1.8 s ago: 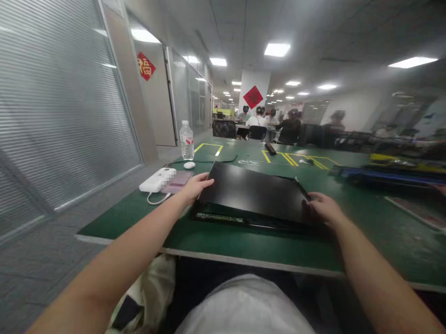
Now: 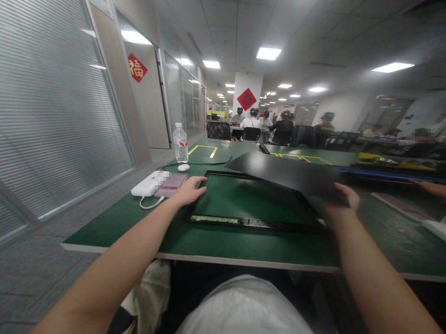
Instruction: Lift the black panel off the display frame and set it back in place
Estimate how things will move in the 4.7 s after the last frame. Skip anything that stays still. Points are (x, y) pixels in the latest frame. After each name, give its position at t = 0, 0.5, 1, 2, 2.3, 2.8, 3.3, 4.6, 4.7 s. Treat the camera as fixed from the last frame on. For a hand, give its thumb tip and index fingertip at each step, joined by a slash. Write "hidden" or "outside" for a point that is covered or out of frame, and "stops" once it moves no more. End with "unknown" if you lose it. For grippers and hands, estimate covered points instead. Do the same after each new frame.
thin black display panel: hidden (322, 185) (324, 187) (314, 185) (314, 184) (314, 184) (315, 183) (268, 178) (266, 178)
left hand: (207, 189)/(209, 181) (196, 196)/(207, 187) (196, 195)/(208, 187) (196, 195)/(208, 189) (196, 195)/(207, 189) (196, 196)/(208, 189) (196, 195)/(208, 189) (201, 174)/(205, 174) (202, 175)/(206, 174)

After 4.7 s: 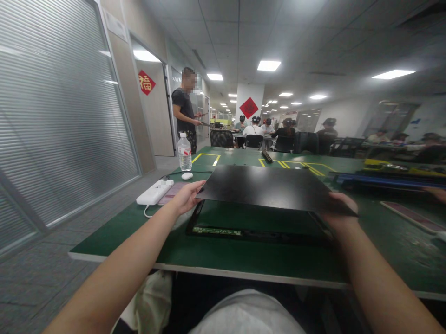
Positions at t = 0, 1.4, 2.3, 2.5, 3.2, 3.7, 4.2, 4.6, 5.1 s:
thin black display panel: (268, 186) (248, 196) (251, 199) stops
left hand: (205, 183)/(209, 182) (205, 187)/(200, 184) (212, 195)/(206, 188) (213, 196)/(206, 190) (214, 197)/(207, 191) stops
right hand: (327, 195)/(324, 188) (309, 204)/(312, 194) (313, 205)/(315, 198) (313, 205)/(315, 199) (314, 205)/(315, 199) (314, 206)/(314, 200) (315, 207)/(312, 203) stops

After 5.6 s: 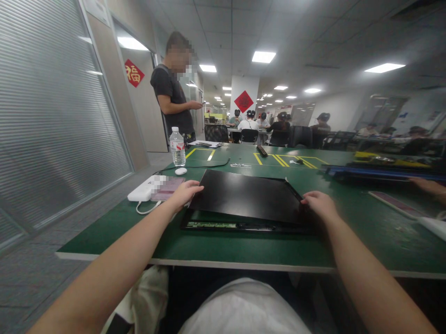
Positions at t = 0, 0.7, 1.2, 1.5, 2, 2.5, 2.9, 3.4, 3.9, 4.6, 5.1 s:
left hand: (207, 189)/(203, 185) (206, 192)/(203, 189) (207, 197)/(201, 199) (206, 199)/(201, 200) (207, 200)/(200, 200) (207, 198)/(202, 197) (208, 210)/(210, 194) (205, 222)/(215, 199) (207, 219)/(217, 200) (196, 199)/(202, 196) (192, 199)/(203, 196)

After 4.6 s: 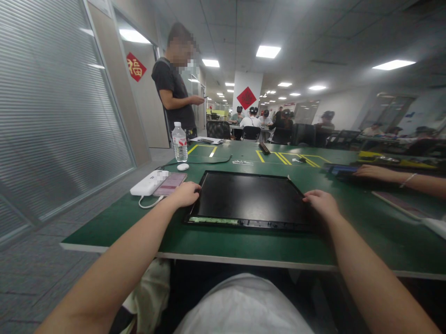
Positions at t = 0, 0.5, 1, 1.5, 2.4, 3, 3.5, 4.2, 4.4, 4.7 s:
left hand: (198, 195)/(204, 192) (194, 195)/(204, 192) (200, 193)/(205, 187) (198, 192)/(205, 184) (203, 186)/(204, 177) (209, 186)/(208, 178) (210, 189)/(208, 181) stops

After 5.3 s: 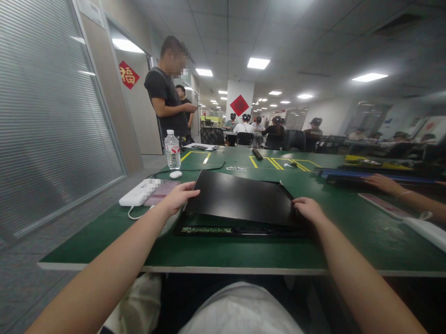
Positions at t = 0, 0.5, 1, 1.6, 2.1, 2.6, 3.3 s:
thin black display panel: (241, 195) (242, 192) (243, 190) (253, 185) (259, 188) (294, 178) (317, 192)
left hand: (203, 193)/(202, 184) (203, 192)/(203, 180) (203, 188)/(203, 174) (198, 185)/(199, 174) (201, 186)/(202, 183) (200, 199)/(201, 192) (200, 203)/(202, 196)
right hand: (296, 206)/(291, 203) (295, 201)/(294, 198) (294, 198)/(293, 197) (307, 187)/(296, 188) unknown

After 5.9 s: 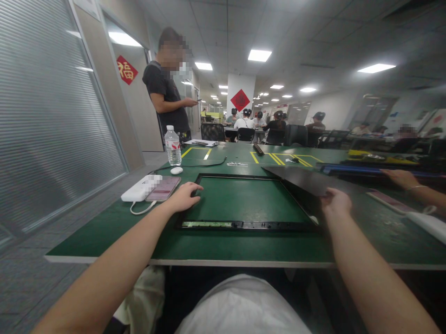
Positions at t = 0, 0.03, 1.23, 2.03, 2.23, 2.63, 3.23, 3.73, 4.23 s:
thin black display panel: (308, 181) (308, 181) (259, 184) (247, 185) (244, 185) (241, 185) (245, 192) (241, 191) (241, 192)
left hand: (200, 198)/(203, 191) (200, 197)/(203, 191) (201, 185)/(200, 181) (197, 184)/(196, 176) (196, 183)/(195, 175) (197, 185)/(195, 178) (205, 192)/(199, 187) (201, 192)/(198, 190) (200, 192)/(198, 190)

